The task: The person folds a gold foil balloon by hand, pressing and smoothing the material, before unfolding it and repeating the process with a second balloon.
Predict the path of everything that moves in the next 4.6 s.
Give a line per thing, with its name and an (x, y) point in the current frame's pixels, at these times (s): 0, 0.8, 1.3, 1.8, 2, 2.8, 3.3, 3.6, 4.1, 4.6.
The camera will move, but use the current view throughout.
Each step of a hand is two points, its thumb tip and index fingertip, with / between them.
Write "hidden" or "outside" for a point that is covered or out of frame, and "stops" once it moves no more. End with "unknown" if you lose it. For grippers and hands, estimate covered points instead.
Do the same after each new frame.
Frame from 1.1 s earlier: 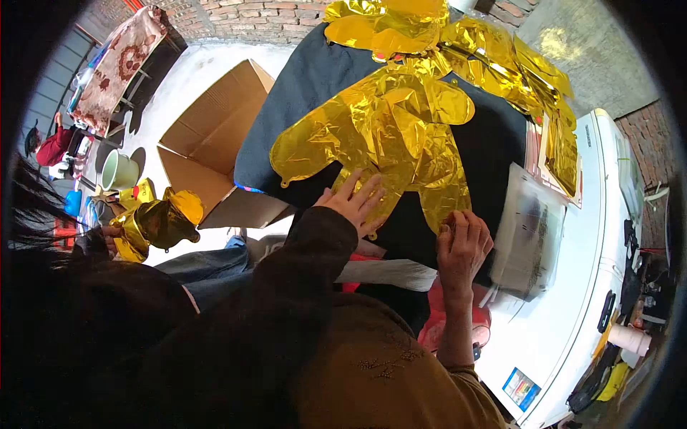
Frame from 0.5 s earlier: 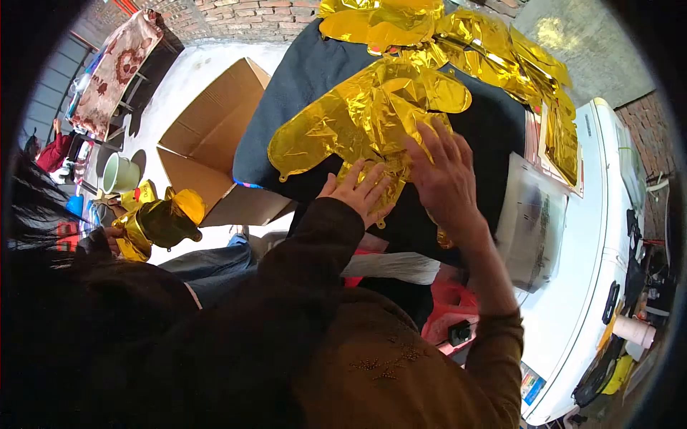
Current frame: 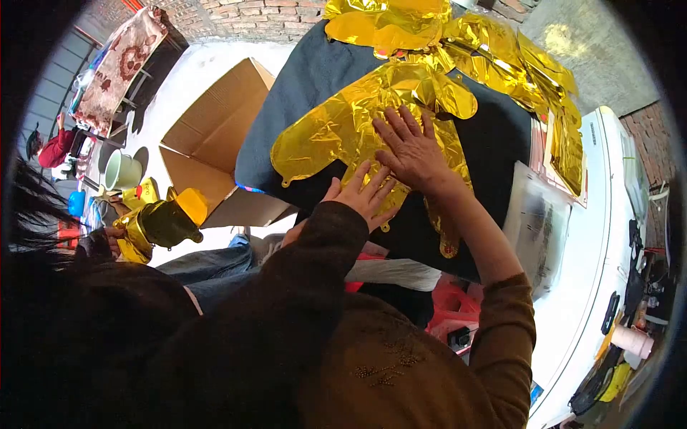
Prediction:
left hand: (347, 171)/(381, 161) (337, 170)/(373, 160) (337, 151)/(342, 136) (383, 159)/(385, 133) (412, 172)/(409, 126) (420, 179)/(409, 131) (420, 182)/(413, 139) (420, 183)/(414, 140) (420, 171)/(412, 128) (413, 161)/(408, 124)

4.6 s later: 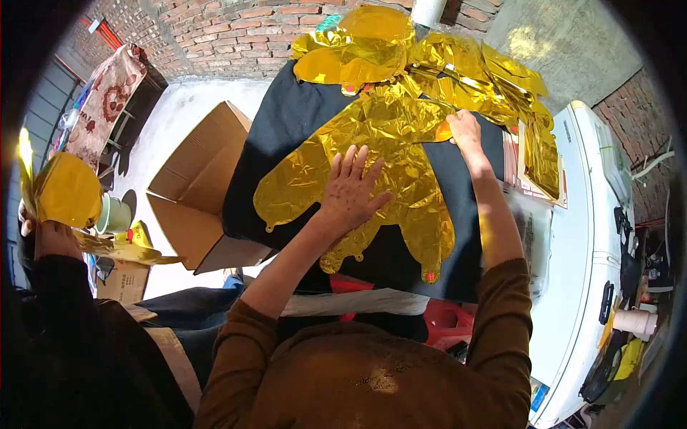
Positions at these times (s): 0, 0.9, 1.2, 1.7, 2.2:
left hand: (388, 196)/(379, 160) (413, 149)/(401, 117) (412, 151)/(397, 117) (403, 161)/(398, 127) (407, 155)/(400, 119)
right hand: (446, 115)/(453, 121) (442, 115)/(449, 122) (434, 102)/(440, 104) (359, 138)/(361, 124) (383, 140)/(397, 104)

